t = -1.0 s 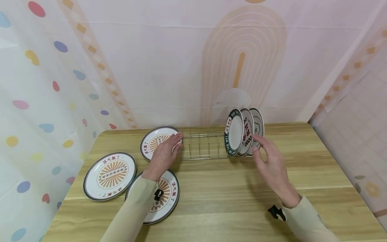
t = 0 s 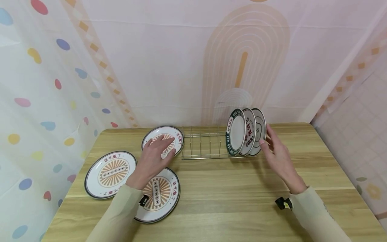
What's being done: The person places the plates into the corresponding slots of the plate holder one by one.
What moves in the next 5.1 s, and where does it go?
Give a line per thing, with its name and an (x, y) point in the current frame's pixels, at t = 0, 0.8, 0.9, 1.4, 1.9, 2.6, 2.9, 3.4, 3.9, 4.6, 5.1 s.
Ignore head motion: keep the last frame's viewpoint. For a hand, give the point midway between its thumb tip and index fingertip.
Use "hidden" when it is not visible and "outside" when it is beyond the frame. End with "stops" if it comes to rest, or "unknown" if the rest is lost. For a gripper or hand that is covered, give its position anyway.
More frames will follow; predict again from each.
white plate with orange sunburst: (112, 174) (112, 174) (112, 174) (112, 174) (112, 174) (111, 173) (110, 172) (118, 169) (121, 160) (155, 141) (178, 131)
left hand: (166, 144) (136, 161) (132, 162) (116, 172) (114, 181) (113, 190) (110, 185) (102, 178) (102, 174) (135, 150) (159, 136)

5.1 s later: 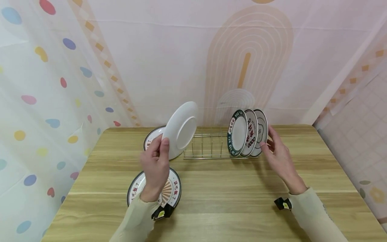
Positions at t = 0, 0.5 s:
white plate with orange sunburst: (180, 130) (205, 126)
left hand: (161, 136) (185, 130)

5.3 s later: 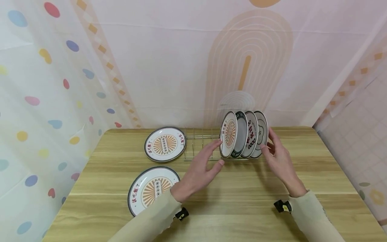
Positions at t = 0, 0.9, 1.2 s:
left hand: (213, 150) (191, 162) (181, 161)

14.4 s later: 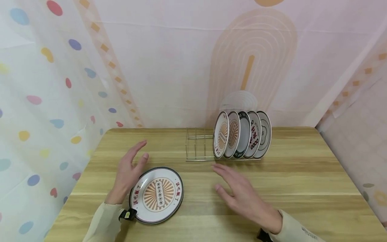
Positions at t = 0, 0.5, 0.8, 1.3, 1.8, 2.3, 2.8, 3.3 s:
white plate with orange sunburst: (157, 195) (157, 195) (157, 195) (157, 195) (157, 195) (164, 193) (178, 191) (192, 186)
left hand: (138, 148) (132, 150) (129, 150) (126, 151) (125, 152) (129, 150) (141, 145) (157, 143)
right hand: (204, 174) (182, 175) (176, 174) (170, 177) (168, 182) (175, 181) (186, 179) (198, 176)

